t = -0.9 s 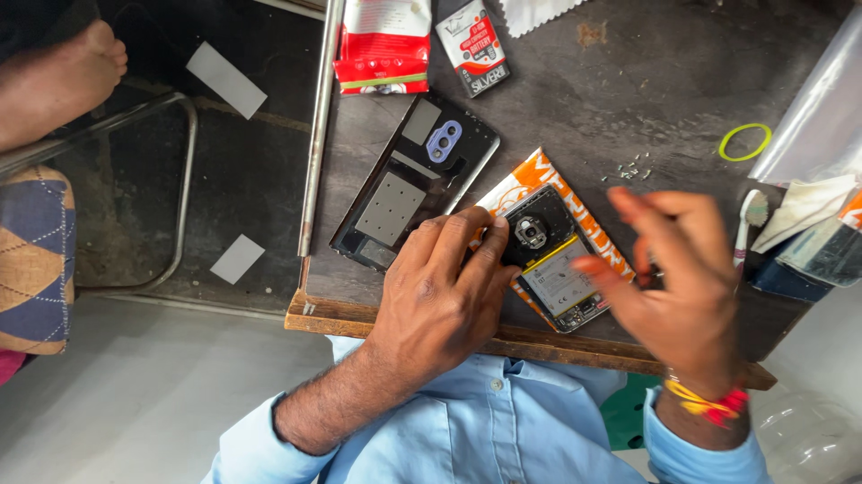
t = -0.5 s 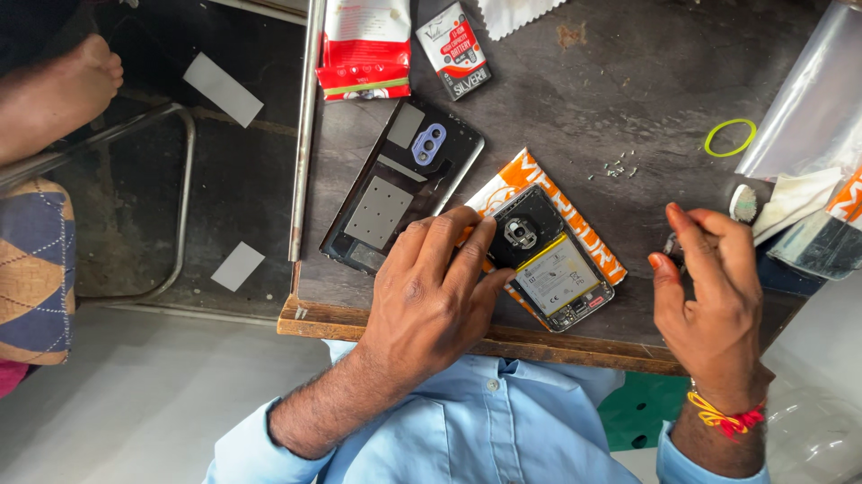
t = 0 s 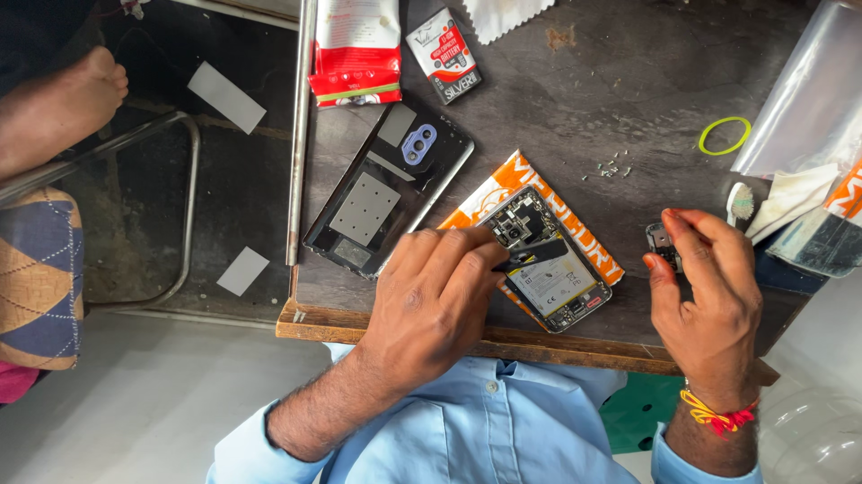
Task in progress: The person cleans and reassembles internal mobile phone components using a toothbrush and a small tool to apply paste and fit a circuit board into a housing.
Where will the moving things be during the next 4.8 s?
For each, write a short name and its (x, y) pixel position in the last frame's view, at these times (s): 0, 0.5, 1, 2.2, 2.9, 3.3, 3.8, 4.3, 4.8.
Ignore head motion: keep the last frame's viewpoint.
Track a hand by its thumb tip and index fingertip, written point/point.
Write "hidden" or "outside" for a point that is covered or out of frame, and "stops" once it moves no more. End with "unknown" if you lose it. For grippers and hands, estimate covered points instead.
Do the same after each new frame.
black motherboard cover with camera opening: (529, 254) (442, 319) (511, 313) (516, 228) stops
left hand: (495, 279)/(502, 249) (468, 330)/(469, 295) (539, 355)/(541, 240) (491, 275)/(484, 220) (473, 279)/(500, 211) (485, 252)/(480, 201) (472, 236)/(467, 183) (470, 231)/(470, 163) (470, 229)/(481, 180)
right hand: (654, 259)/(668, 214) (660, 265)/(686, 228) (551, 311)/(545, 278) (543, 241)/(555, 210) (537, 239)/(536, 215) (536, 234)/(534, 217) (535, 233)/(536, 220) (531, 247)/(540, 208) (514, 261)/(538, 208)

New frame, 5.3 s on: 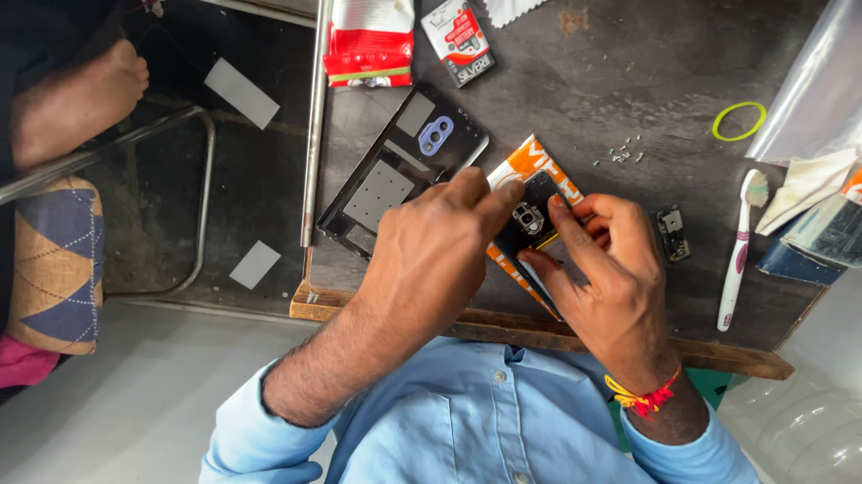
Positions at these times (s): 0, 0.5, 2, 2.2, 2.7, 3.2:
left hand: (476, 222)/(514, 180) (500, 239)/(538, 172) (487, 244)/(543, 172) (495, 240)/(548, 172) (480, 233)/(538, 168) (474, 226)/(530, 173)
right hand: (527, 257)/(549, 199) (538, 252)/(557, 202) (555, 271)/(576, 213) (555, 269)/(572, 213) (544, 285)/(567, 214) (540, 283)/(564, 211)

